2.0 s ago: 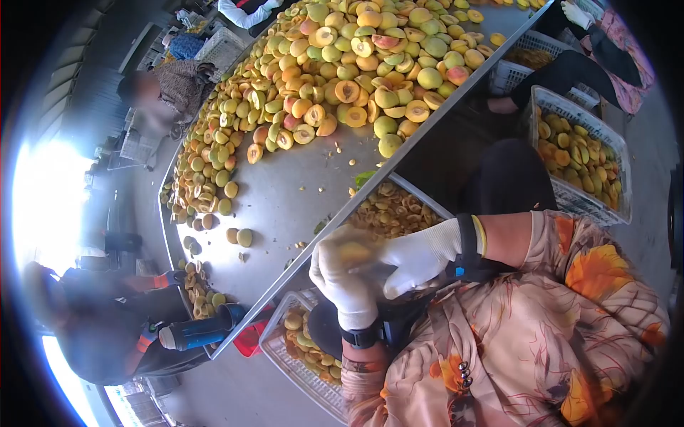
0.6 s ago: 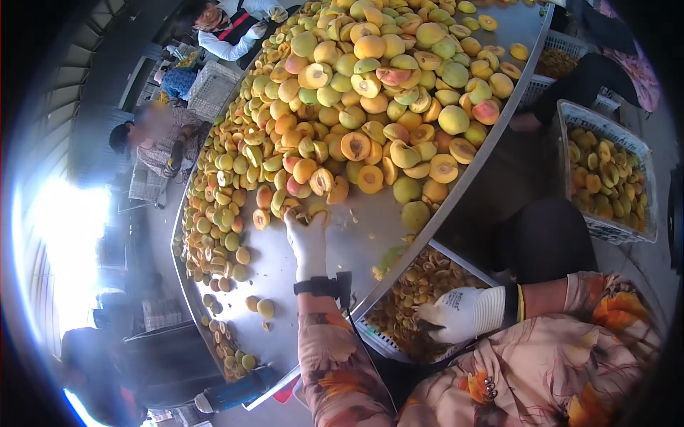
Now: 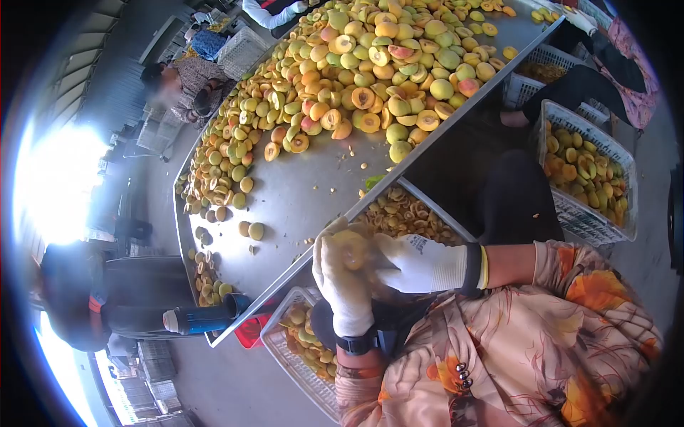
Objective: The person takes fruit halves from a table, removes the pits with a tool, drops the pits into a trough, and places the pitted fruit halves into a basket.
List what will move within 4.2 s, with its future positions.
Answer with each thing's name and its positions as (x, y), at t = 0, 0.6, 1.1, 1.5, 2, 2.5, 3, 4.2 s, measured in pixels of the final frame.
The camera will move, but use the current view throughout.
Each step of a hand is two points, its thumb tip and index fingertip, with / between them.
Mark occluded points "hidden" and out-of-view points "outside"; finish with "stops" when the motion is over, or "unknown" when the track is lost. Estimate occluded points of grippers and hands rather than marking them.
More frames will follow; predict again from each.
metal pitting tool: (376, 263) (378, 288) (378, 276) (380, 276) (372, 290) (401, 251) (400, 232) (379, 276)
yellow peach half: (351, 252) (352, 272) (355, 260) (358, 257) (335, 264) hidden hidden hidden
yellow-orange peach half: (331, 120) (331, 120) (331, 120) (331, 120) (331, 120) (331, 120) (330, 132) (362, 265)
left hand: (329, 239)/(342, 223) (321, 264)/(344, 252) (320, 257)/(345, 241) (326, 250)/(350, 238) (304, 250)/(331, 239) (295, 188)/(285, 183) (335, 128)/(323, 125) (338, 255)/(349, 243)
right hand: (377, 266)/(375, 261) (381, 306)/(364, 293) (383, 292)/(365, 285) (383, 289)/(372, 284) (404, 318)/(407, 312) (418, 254)/(415, 250) (408, 236)/(410, 231) (387, 295)/(376, 288)

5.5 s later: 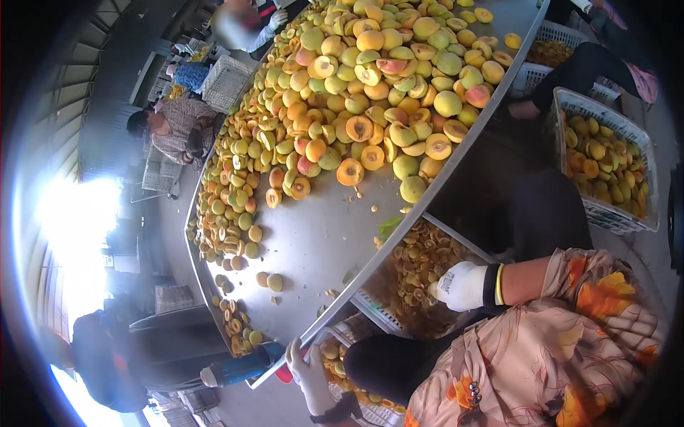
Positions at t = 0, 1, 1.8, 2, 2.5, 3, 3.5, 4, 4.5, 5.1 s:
metal pitting tool: (434, 294) (425, 288) hidden hidden hidden (419, 289) (402, 274) (396, 339) (406, 375) (413, 374)
orange peach half with dark pit: (359, 128) (288, 243) hidden hidden hidden hidden hidden hidden hidden hidden
large orange peach half: (349, 172) (349, 172) (349, 172) (347, 170) (236, 289) hidden hidden hidden hidden hidden
yellow peach half: (299, 188) (299, 188) (299, 188) (299, 188) (299, 188) (299, 188) (305, 223) (365, 343) (377, 375) (389, 368)
left hand: (312, 349)/(297, 340) (287, 241)/(282, 235) (263, 236)/(262, 233) (354, 176)/(334, 154) (251, 284)/(231, 276) (283, 201)/(282, 215) (304, 222)/(299, 215) (345, 343)/(351, 314) (339, 387)/(353, 354) (356, 376)/(376, 338)
right hand: (447, 300)/(445, 293) (433, 296)/(435, 285) (433, 301)/(435, 291) (434, 299)/(436, 290) (429, 300)/(429, 291) (427, 298)/(429, 289) (410, 287)/(409, 270) (398, 352)/(388, 328) (406, 390)/(397, 373) (432, 397)/(430, 392)

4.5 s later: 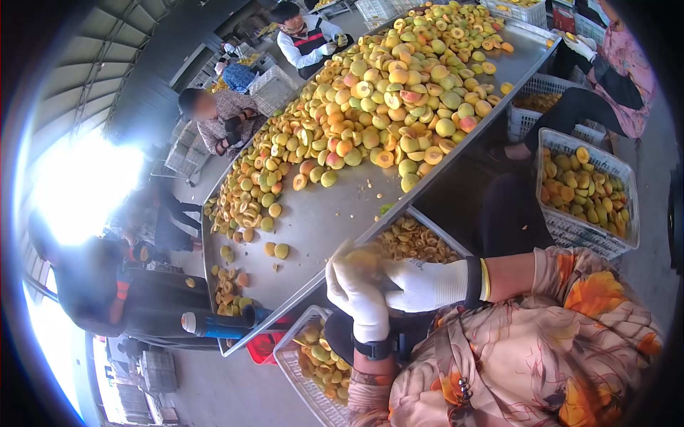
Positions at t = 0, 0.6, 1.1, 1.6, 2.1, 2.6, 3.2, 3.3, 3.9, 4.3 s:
metal pitting tool: (385, 282) (391, 272) (411, 265) (405, 261) (385, 221) (389, 279) (369, 278) (393, 269) (396, 242) (397, 227)
yellow peach half: (363, 260) (374, 247) hidden hidden hidden hidden hidden hidden hidden hidden
green-skinned peach half: (329, 178) (329, 178) (329, 178) (330, 190) (352, 237) (391, 256) (361, 275) hidden hidden hidden
yellow-green peach half: (410, 184) (410, 184) (410, 184) (410, 184) (410, 184) (410, 184) (410, 184) (410, 184) (414, 178) (366, 202)
left hand: (334, 258)/(348, 243) (351, 239)/(368, 229) (304, 305)/(301, 305) (335, 176)/(323, 169) (331, 208)/(337, 197) (347, 258)/(357, 253) (306, 291)/(320, 285) (308, 318)/(307, 321) (418, 176)/(397, 170) (354, 194)/(363, 185)
right hand: (383, 297)/(377, 282) (405, 297)/(403, 298) (426, 274)/(424, 269) (415, 264)/(420, 263) (389, 234)/(392, 222) (387, 293)/(381, 276) (392, 299)/(398, 297) (405, 286)/(413, 280) (420, 263)/(423, 260) (403, 241)/(404, 231)

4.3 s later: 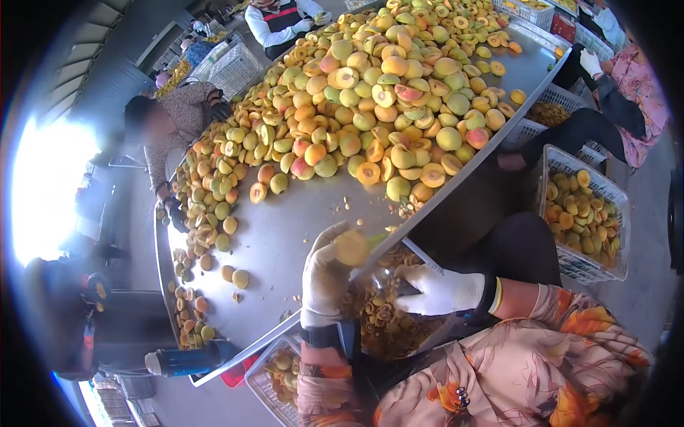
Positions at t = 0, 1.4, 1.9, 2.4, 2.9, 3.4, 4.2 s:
metal pitting tool: (391, 281) (384, 354) (378, 353) (381, 348) (384, 343) (382, 351) (404, 318)
yellow-green peach half: (351, 248) (354, 345) (350, 341) (356, 336) (358, 328) (354, 327) hidden
left hand: (336, 246)/(347, 225) (316, 359)/(339, 327) (328, 350)/(343, 326) (325, 334)/(343, 322) (318, 328)/(349, 312) (315, 326)/(345, 307) (247, 273)/(231, 269)
right hand: (400, 302)/(399, 285) (382, 365)/(379, 348) (381, 362)/(377, 344) (383, 367)/(367, 344) (382, 358)/(361, 346) (406, 380)/(409, 376) (414, 324)/(415, 315)

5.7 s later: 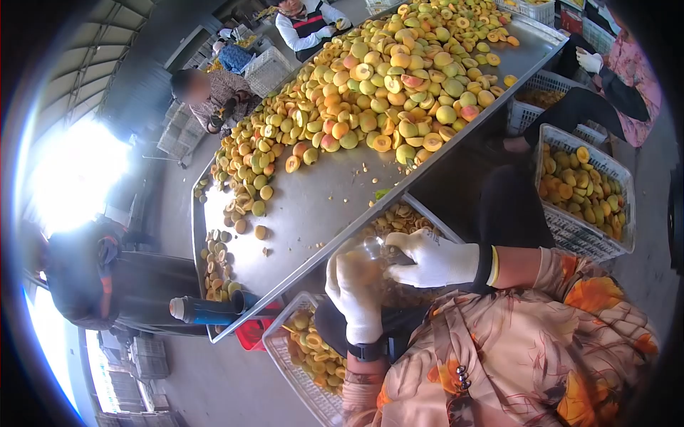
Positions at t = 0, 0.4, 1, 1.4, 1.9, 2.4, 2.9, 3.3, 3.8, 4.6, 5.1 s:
metal pitting tool: (385, 251) (383, 277) (381, 271) (383, 264) (378, 253) (402, 240) (409, 237) (389, 221) (377, 247) (384, 248) (371, 254)
yellow-green peach half: (358, 264) (356, 261) (356, 253) (364, 237) (349, 241) hidden hidden hidden hidden hidden hidden
orange peach half: (293, 163) (293, 163) (293, 163) (293, 163) (293, 163) (293, 163) (294, 166) (317, 187) (355, 230) (366, 230) (352, 241)
left hand: (342, 255)/(354, 245) (336, 261)/(346, 246) (331, 250)/(346, 240) (341, 232)/(356, 224) (316, 236)/(343, 223) (283, 255)/(275, 251) (296, 162)/(281, 161) (316, 181)/(313, 174) (334, 224)/(344, 215) (342, 219)/(365, 210) (322, 231)/(351, 220)
right hand: (389, 274)/(389, 258) (382, 287)/(375, 270) (380, 283)/(376, 272) (386, 278)/(366, 265) (406, 274)/(406, 277) (407, 244)/(409, 239) (416, 239)/(419, 238) (391, 230)/(394, 221) (374, 259)/(367, 240) (401, 269)/(405, 269) (401, 274)/(404, 274)

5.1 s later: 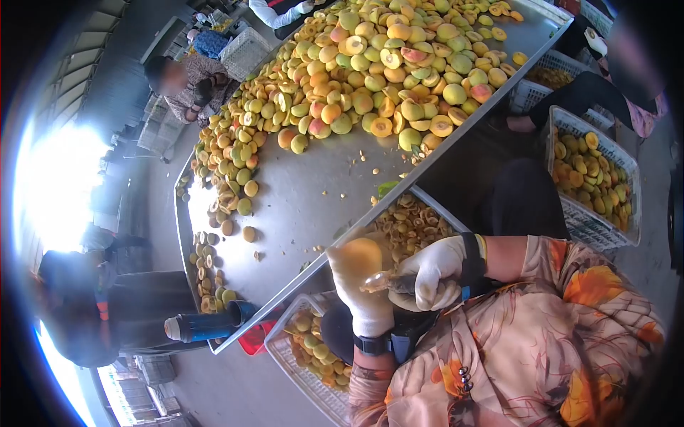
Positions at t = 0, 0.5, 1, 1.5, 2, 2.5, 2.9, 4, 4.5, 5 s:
metal pitting tool: (389, 283) (417, 253) (422, 241) (382, 203) (391, 237) (400, 272) (394, 269) (405, 267) (405, 283) (383, 308)
small green-skinned peach half: (299, 143) (299, 143) (301, 140) (350, 200) (387, 255) (369, 270) (367, 260) (382, 249) (383, 265) (366, 277)
left hand: (325, 253)/(358, 233) (275, 293)/(264, 289) (310, 142)/(295, 139) (341, 206)/(344, 188) (382, 265)/(376, 240) (338, 275)/(358, 241) (349, 257)/(352, 239) (362, 241)/(381, 226) (360, 259)/(383, 243) (333, 269)/(358, 251)
right hand: (428, 307)/(430, 303) (426, 257)/(423, 250) (433, 242)/(432, 241) (385, 227)/(388, 200) (400, 268)/(399, 248) (404, 286)/(406, 270) (393, 281)/(391, 265) (427, 296)/(430, 294) (429, 307)/(430, 301) (417, 334)/(418, 328)

